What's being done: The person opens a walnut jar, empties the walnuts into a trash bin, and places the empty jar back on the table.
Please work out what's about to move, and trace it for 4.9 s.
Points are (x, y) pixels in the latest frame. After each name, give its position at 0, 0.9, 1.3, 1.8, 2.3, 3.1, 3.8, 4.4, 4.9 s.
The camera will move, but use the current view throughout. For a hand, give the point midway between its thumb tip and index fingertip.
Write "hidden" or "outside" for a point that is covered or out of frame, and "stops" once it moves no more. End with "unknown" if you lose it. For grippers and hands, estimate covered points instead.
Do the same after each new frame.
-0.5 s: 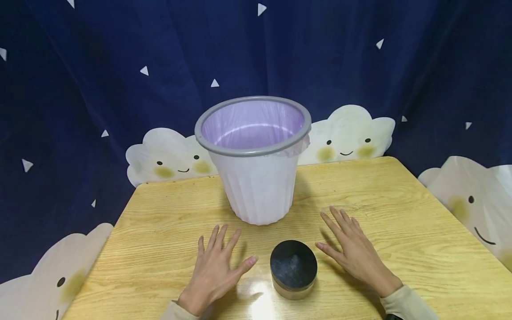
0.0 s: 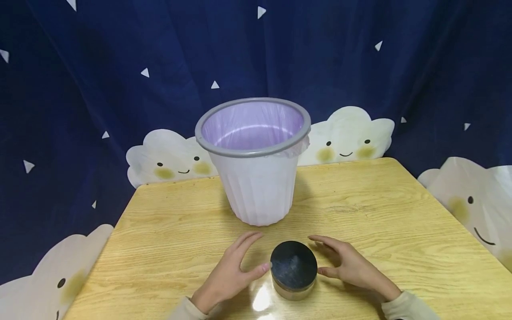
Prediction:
round black jar lid: (294, 264) (301, 276) (305, 271) (306, 272) (308, 276) (298, 269) (300, 276) (300, 281) (300, 280)
clear plastic walnut jar: (294, 283) (303, 285) (307, 281) (309, 282) (310, 285) (305, 278) (307, 286) stops
left hand: (270, 248) (310, 279) (314, 271) (310, 278) (312, 282) (310, 272) (312, 281) (311, 285) (311, 286)
right hand: (313, 253) (299, 278) (303, 277) (304, 277) (307, 281) (299, 271) (300, 274) stops

